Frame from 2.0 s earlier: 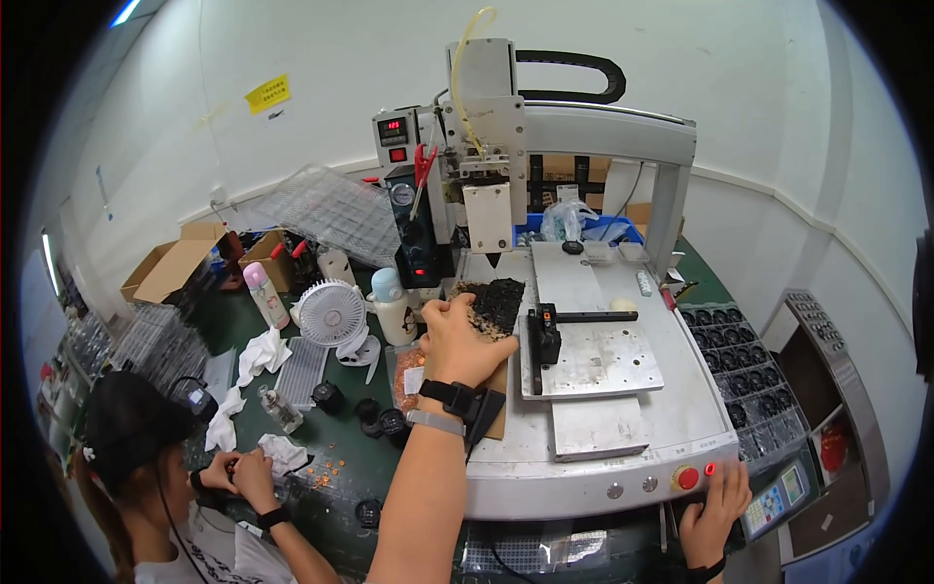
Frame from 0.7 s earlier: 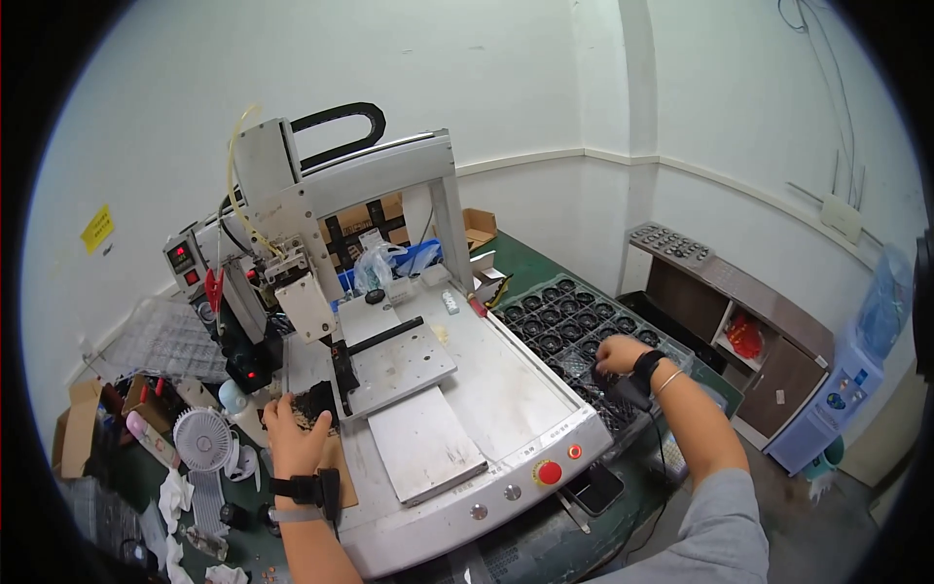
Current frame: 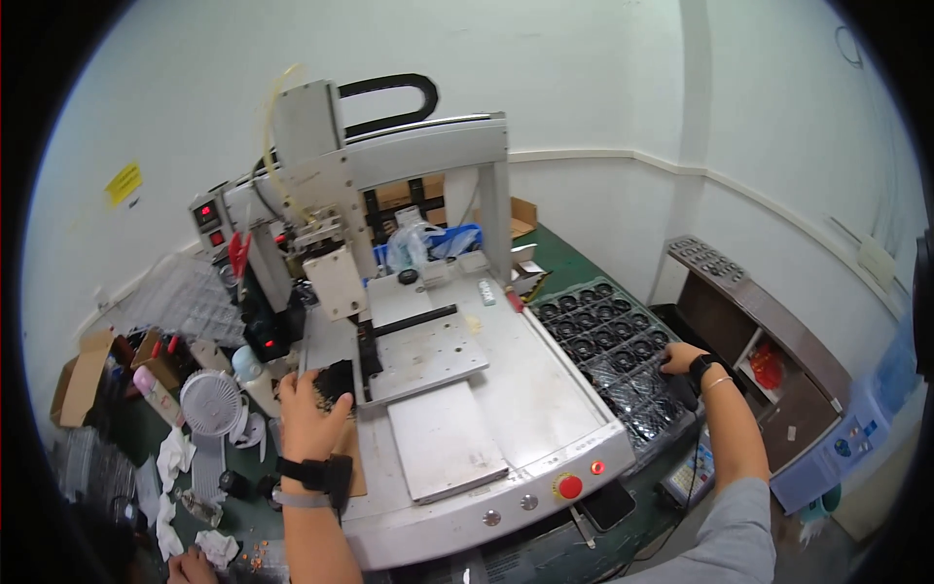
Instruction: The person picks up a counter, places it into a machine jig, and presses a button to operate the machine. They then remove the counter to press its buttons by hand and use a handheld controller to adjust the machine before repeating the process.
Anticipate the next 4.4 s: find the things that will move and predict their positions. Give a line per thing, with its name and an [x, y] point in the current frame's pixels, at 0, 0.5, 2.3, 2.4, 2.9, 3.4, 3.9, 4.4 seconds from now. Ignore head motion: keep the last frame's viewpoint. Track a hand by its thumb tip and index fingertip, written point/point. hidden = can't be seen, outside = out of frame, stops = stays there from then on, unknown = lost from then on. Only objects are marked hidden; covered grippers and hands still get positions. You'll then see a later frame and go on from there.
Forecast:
black watch-style counter case: [368, 347] [368, 347] [328, 366] [328, 366] [304, 357] [257, 540] [310, 579] [294, 578]
black watch-style counter case: hidden [483, 326] hidden hidden hidden [392, 373] stops
black watch-style counter case: hidden [471, 342] hidden hidden hidden [466, 380] [466, 380] [446, 345]
left hand: [342, 399]/[311, 374] [364, 394]/[344, 374] [346, 385]/[331, 388] [346, 385]/[331, 389] [321, 366]/[313, 377] [265, 545]/[260, 551] [323, 583]/[309, 582] [371, 358]/[380, 366]
right hand: [664, 370]/[668, 360] [484, 325]/[489, 325] [389, 364]/[393, 364] [388, 363]/[393, 363] [352, 355]/[362, 325] [618, 463]/[631, 436] [621, 455]/[625, 427] [437, 351]/[454, 332]

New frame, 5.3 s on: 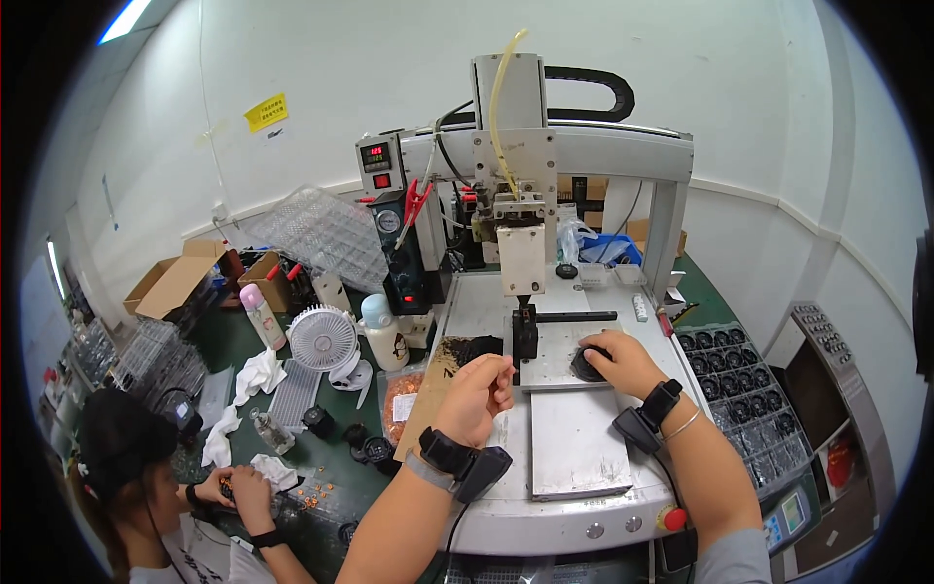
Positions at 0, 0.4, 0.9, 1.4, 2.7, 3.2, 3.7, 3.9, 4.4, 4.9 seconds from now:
black watch-style counter case: [527, 330] [525, 338] [526, 326] [494, 341] hidden [350, 528] stops
black watch-style counter case: [588, 364] [575, 372] [561, 384] hidden [529, 339] [529, 339] [529, 339] [529, 339] [529, 339] [527, 346]
black watch-style counter case: hidden hidden hidden hidden hidden hidden hidden hidden [726, 346] [579, 368]
left hand: [507, 357]/[504, 371] [525, 356]/[522, 344] [523, 328]/[520, 337] [509, 358]/[498, 357] [373, 519]/[366, 521] [463, 515]/[447, 506] [503, 323]/[510, 344] [431, 323]/[437, 349] [478, 339]/[482, 359] [526, 351]/[521, 356]
right hand: [588, 358]/[584, 344] [573, 360]/[567, 338] [562, 375]/[546, 370] [532, 343]/[534, 335] unknown

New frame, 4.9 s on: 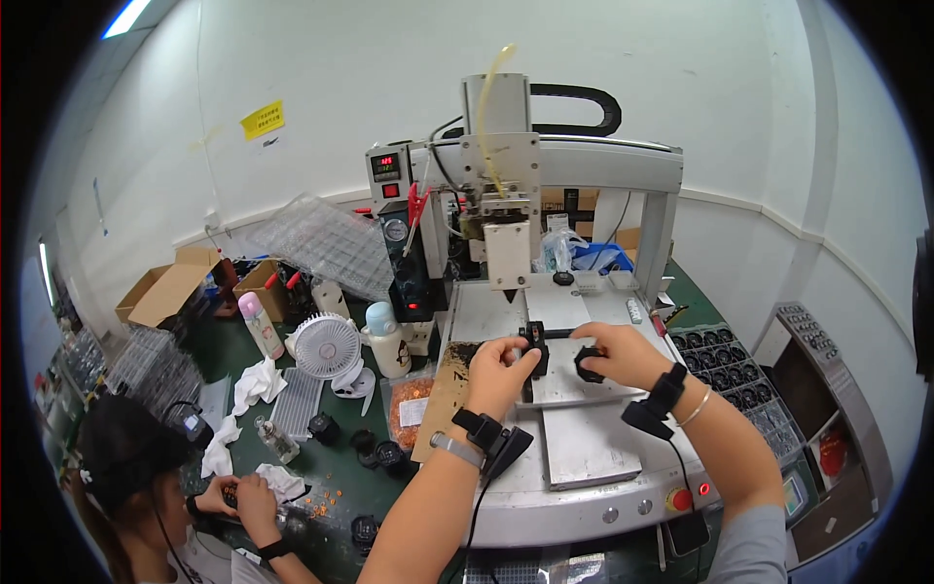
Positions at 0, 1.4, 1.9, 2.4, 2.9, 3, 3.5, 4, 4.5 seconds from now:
black watch-style counter case: [536, 347] [531, 359] [464, 406] [474, 544] [490, 568] [489, 574] [332, 527] [367, 524] [361, 524]
black watch-style counter case: [590, 364] hidden [538, 363] stops
left hand: [534, 352]/[530, 357] [541, 375]/[528, 375] [461, 414]/[449, 426] [482, 550]/[466, 550] [497, 575]/[485, 569] [494, 578]/[482, 575] [341, 534]/[334, 534] [382, 536]/[371, 532] [374, 539]/[356, 528]
right hand: [588, 365]/[580, 340] [534, 362]/[538, 363] [620, 363]/[610, 330] [711, 487]/[728, 462] [713, 488]/[728, 464] [714, 487]/[727, 462] [713, 491]/[730, 460] stops

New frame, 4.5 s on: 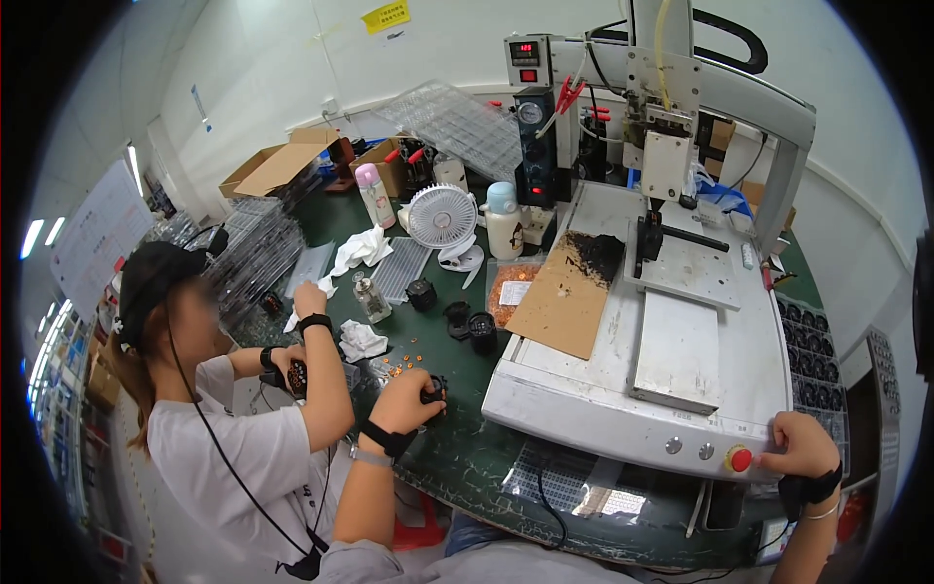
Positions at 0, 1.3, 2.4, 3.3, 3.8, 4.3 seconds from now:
black watch-style counter case: [651, 237] [651, 237] [656, 240] [645, 233] [411, 365] [420, 399]
black watch-style counter case: hidden [815, 324] [654, 265] [657, 255] stops
left hand: [440, 410]/[426, 395] [670, 232]/[668, 236] [661, 263]/[641, 265] [640, 254]/[622, 262] [418, 385]/[404, 387] [421, 407]/[413, 406]
right hand: [761, 466]/[788, 445] [812, 333]/[817, 321] [664, 251]/[664, 254] [616, 247]/[627, 233] [769, 465]/[793, 455] [770, 469]/[797, 452]

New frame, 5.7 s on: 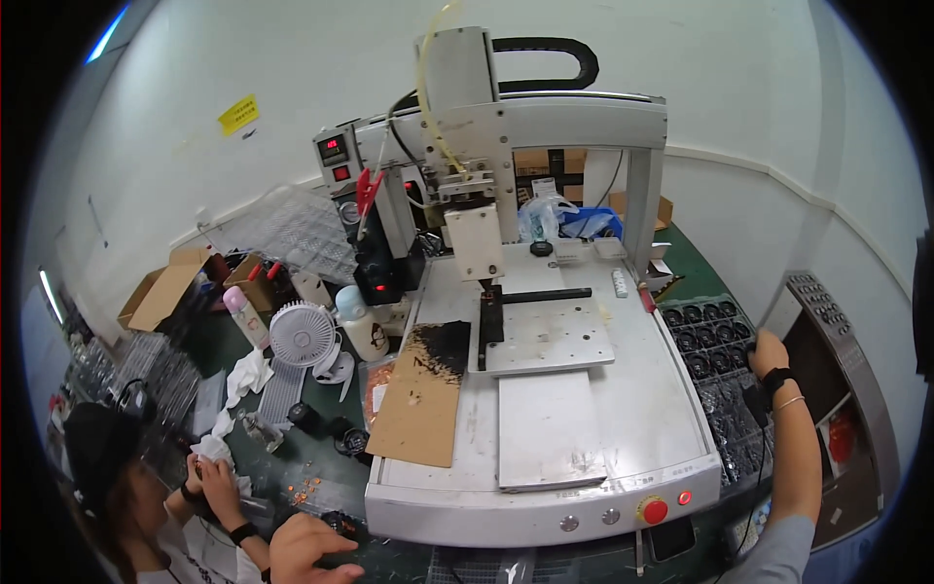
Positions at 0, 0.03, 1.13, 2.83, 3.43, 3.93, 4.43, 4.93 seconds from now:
black watch-style counter case: [493, 314] [493, 314] [506, 348] [438, 386] [416, 329] [398, 333] [421, 344] [425, 331]
black watch-style counter case: [752, 345] [749, 335] [531, 363] hidden [484, 341] stops
left hand: [360, 562]/[345, 540] [369, 568]/[348, 541] [505, 344]/[498, 346] [452, 419]/[421, 420] [382, 323]/[411, 312] [363, 328]/[402, 312] [402, 335]/[414, 314] [447, 344]/[425, 303]
right hand: [748, 358]/[754, 349] [747, 350]/[752, 341] [533, 363]/[518, 347] [456, 354]/[470, 315] [696, 485]/[720, 464] [753, 342]/[758, 351] [767, 380]/[773, 363] [762, 329]/[757, 318]

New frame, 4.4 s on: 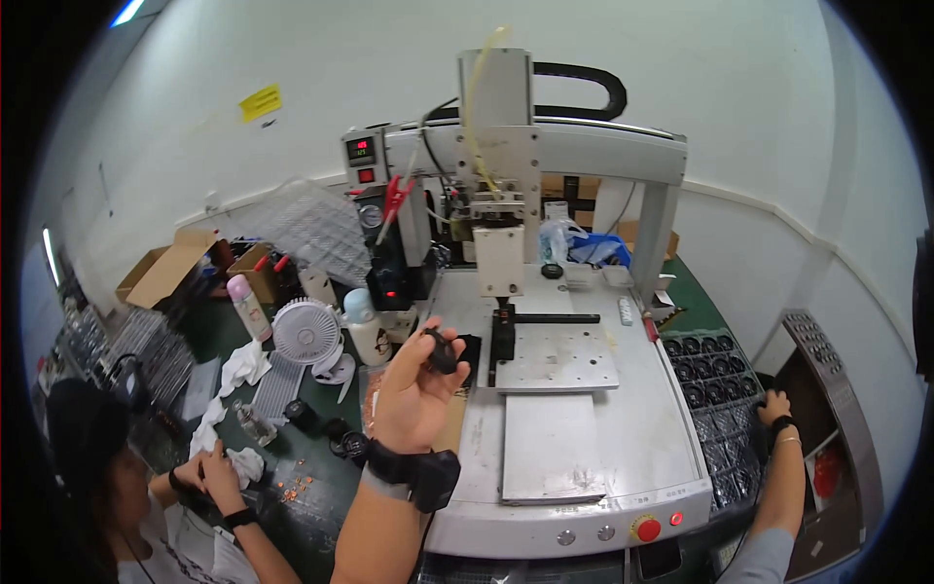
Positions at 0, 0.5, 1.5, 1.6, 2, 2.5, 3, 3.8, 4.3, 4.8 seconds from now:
black watch-style counter case: [439, 352] [445, 340] [495, 351] [495, 354] [486, 346] [453, 345] [452, 355] [450, 360] [506, 427] [514, 443]
black watch-style counter case: [504, 333] [504, 333] [504, 333] [504, 333] [496, 358] [439, 348] [434, 363] [428, 368] [479, 427] [493, 432]
black watch-style counter case: hidden [758, 363] [636, 333] [614, 327] [503, 302] [519, 302] [515, 368] [504, 366] [495, 364] [495, 364]
left hand: [422, 341]/[433, 322] [466, 355]/[447, 312] [522, 371]/[500, 320] [525, 377]/[501, 317] [526, 368]/[492, 319] [496, 348]/[479, 326] [492, 358]/[469, 336] [496, 365]/[474, 346] [541, 457]/[538, 426] [541, 477]/[544, 451]
right hand: [759, 414]/[766, 397] [759, 364]/[755, 353] [521, 360]/[550, 363] [511, 361]/[540, 362] [510, 305]/[535, 304] [504, 268]/[520, 303] [514, 347]/[525, 337] [489, 350]/[499, 321] [685, 522]/[703, 501] [687, 522]/[701, 500]

